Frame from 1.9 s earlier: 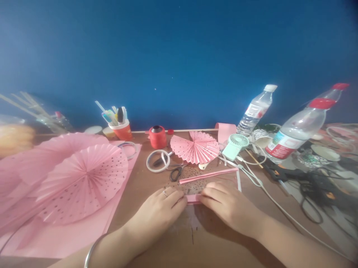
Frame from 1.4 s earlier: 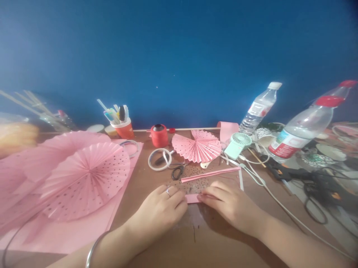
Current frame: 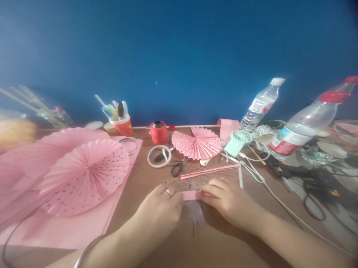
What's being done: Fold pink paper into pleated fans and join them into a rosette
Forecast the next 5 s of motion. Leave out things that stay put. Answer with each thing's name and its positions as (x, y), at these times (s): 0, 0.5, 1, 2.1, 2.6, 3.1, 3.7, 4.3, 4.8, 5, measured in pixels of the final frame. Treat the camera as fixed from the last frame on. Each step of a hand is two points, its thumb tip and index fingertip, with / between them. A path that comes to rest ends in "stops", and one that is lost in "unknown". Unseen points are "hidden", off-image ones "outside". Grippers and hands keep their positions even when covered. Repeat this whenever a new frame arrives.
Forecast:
left hand: (173, 207)/(178, 207) (170, 224)/(170, 194) (185, 230)/(193, 197) (183, 222)/(191, 198) (177, 199)/(175, 207) (171, 206)/(176, 210) (178, 203)/(187, 206) (186, 201)/(186, 205) unknown
right hand: (206, 199)/(199, 196) (208, 199)/(199, 196) (210, 201)/(199, 197) (222, 193)/(229, 197) (212, 196)/(214, 205) (215, 199)/(217, 210) (208, 203)/(207, 207) (206, 197)/(205, 203) (203, 201)/(204, 200) (205, 200)/(205, 199)

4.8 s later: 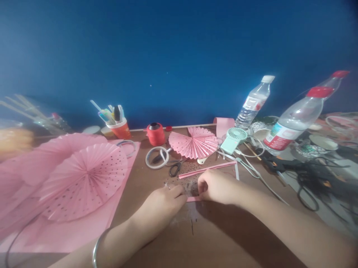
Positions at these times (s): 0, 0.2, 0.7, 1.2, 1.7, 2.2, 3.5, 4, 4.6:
right hand: (201, 199)/(202, 198) (203, 198)/(203, 197) (222, 194)/(223, 195) (207, 197)/(208, 201) (206, 197)/(207, 200) (202, 198)/(206, 202) (208, 198)/(219, 192) (208, 199)/(202, 202) (204, 195)/(201, 198)

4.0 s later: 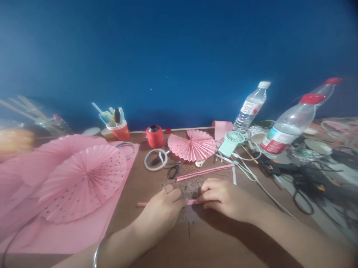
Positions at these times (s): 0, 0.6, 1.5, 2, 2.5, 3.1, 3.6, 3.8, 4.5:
folded pink paper strip: (187, 202) (187, 201) (183, 195) (187, 197) (192, 188) (201, 177) (205, 172) (208, 170) (214, 168)
left hand: (181, 204)/(185, 208) (180, 205)/(184, 207) (173, 201)/(177, 207) (177, 198)/(179, 203) (183, 193)/(183, 198) (199, 181)/(193, 183) (197, 182)/(192, 185) (195, 180)/(190, 181) (192, 179)/(190, 178)
right hand: (205, 202)/(200, 205) (202, 198)/(199, 200) (196, 189)/(200, 201) (205, 173)/(210, 192) (208, 169)/(196, 179) (205, 169)/(203, 178) (200, 171)/(198, 177) (203, 167)/(198, 171) (197, 174)/(196, 180)

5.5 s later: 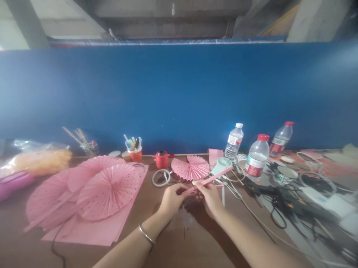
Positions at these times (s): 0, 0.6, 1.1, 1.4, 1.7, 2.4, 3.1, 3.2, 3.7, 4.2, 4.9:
folded pink paper strip: (207, 181) (210, 183) (211, 184) (210, 182) (209, 180) (209, 180) (204, 182) (201, 185) (203, 188) (203, 184) (202, 180)
left hand: (192, 192)/(190, 192) (190, 191)/(187, 191) (190, 192)/(188, 193) (189, 192)/(188, 192) (191, 192)/(192, 193) (193, 191)/(192, 192) (191, 194)/(190, 196) (193, 194)/(194, 197) (196, 197)/(192, 208) (193, 198)/(193, 205) (176, 191)/(183, 185)
right hand: (196, 184)/(195, 187) (191, 188)/(191, 189) (191, 189)/(190, 192) (191, 189)/(190, 194) (193, 188)/(192, 192) (194, 185)/(194, 192) (200, 179)/(204, 189) (196, 183)/(198, 190) (212, 171)/(208, 180) (209, 173)/(206, 177) (230, 169)/(224, 173)

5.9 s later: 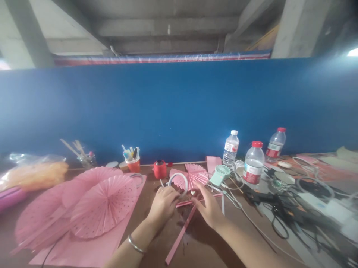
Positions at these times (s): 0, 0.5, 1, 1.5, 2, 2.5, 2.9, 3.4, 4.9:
white tape roll: (178, 185) (184, 191) (183, 196) (191, 203) (185, 198) (187, 205) (185, 201) (186, 203) (176, 197)
left hand: (178, 198)/(180, 199) (183, 204)/(182, 192) (176, 194)/(181, 189) (182, 200)/(185, 201) (177, 197)/(181, 190) (182, 204)/(186, 199) (176, 192)/(180, 192) (178, 197)/(183, 196) (169, 186)/(171, 185)
right hand: (195, 197)/(194, 183) (194, 198)/(192, 184) (193, 201)/(189, 187) (201, 201)/(196, 200) (195, 199)/(190, 209) (191, 204)/(193, 216) (196, 206)/(194, 215) (196, 205)/(194, 214) (193, 207)/(195, 188)

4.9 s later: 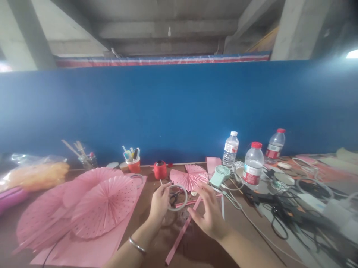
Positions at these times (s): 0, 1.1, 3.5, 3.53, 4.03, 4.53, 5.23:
white tape roll: (176, 197) hidden (154, 193) (154, 193) (154, 193) (154, 193) hidden
small pleated pink paper fan: (189, 177) (189, 177) (192, 175) (192, 175) (190, 175) (193, 175) (182, 166)
right hand: (193, 207)/(195, 188) (194, 199)/(191, 187) (201, 190)/(202, 180) (200, 190)/(201, 180) (198, 192)/(198, 182) (198, 192)/(197, 182) (200, 194)/(200, 184)

